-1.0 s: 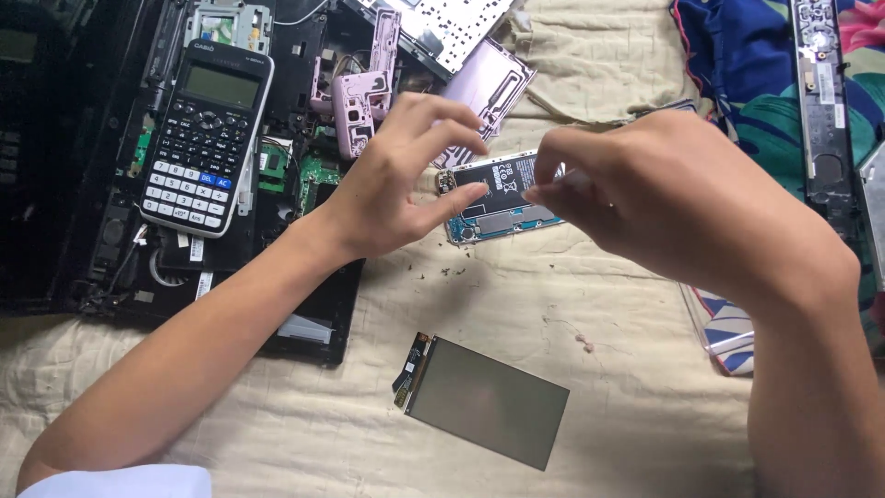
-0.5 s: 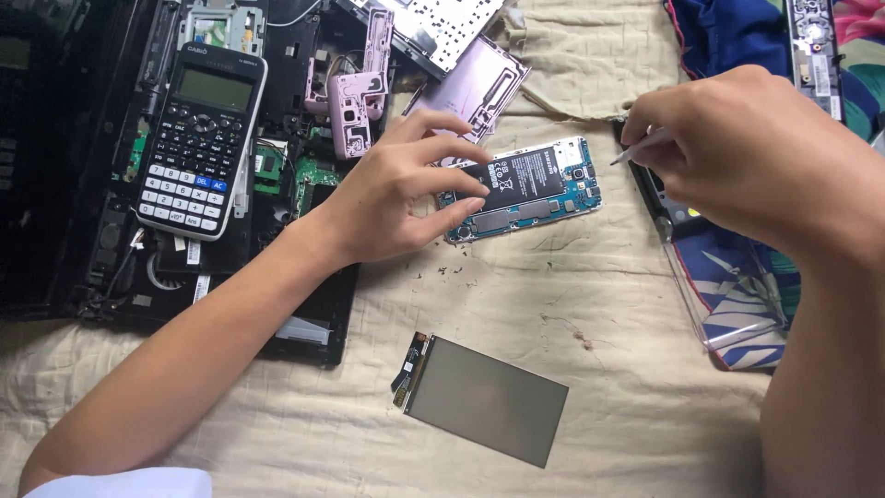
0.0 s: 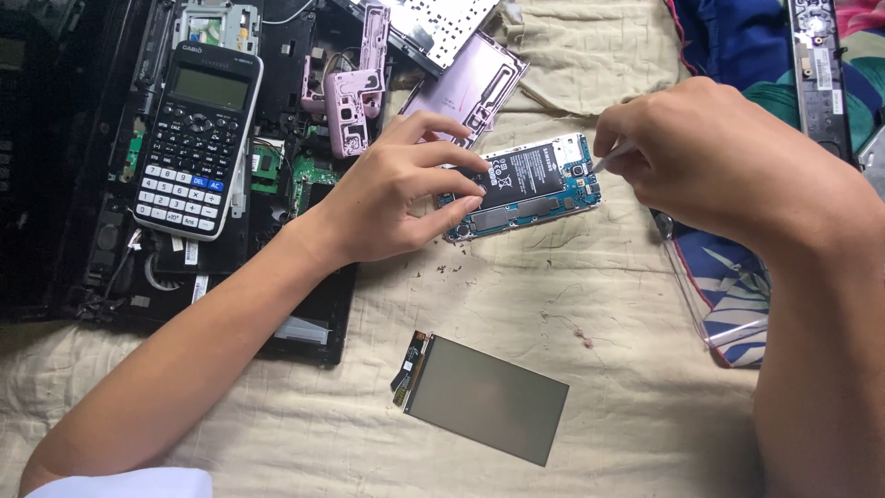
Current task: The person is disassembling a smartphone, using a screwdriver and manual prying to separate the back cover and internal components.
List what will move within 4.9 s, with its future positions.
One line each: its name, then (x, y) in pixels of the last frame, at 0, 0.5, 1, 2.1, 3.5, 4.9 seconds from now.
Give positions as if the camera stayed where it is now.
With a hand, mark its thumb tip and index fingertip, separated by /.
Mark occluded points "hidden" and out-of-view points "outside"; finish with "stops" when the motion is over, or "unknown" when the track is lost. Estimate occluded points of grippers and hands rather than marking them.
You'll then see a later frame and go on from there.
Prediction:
small silver screwdriver: (615, 154) (605, 155) hidden (593, 161) hidden (600, 164)
right hand: (654, 161)/(645, 177) (619, 160)/(639, 179) (607, 151)/(616, 157) (597, 146)/(620, 160) (611, 165)/(588, 158) (629, 163)/(627, 184)

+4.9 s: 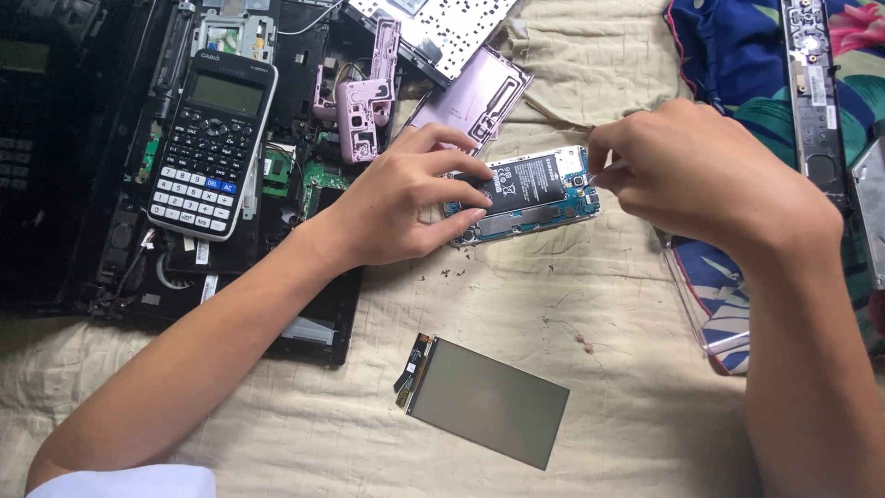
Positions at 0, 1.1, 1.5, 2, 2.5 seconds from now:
small silver screwdriver: (603, 173) (592, 180) (598, 175) (631, 165) (561, 168)
left hand: (482, 217)/(485, 209) (467, 192)/(496, 149) (432, 179)/(482, 126) (440, 174)/(481, 129) (393, 139)/(430, 107)
right hand: (631, 173)/(629, 193) (607, 182)/(585, 195) (619, 184)/(580, 189) (604, 180)/(592, 184) (533, 185)/(523, 180)

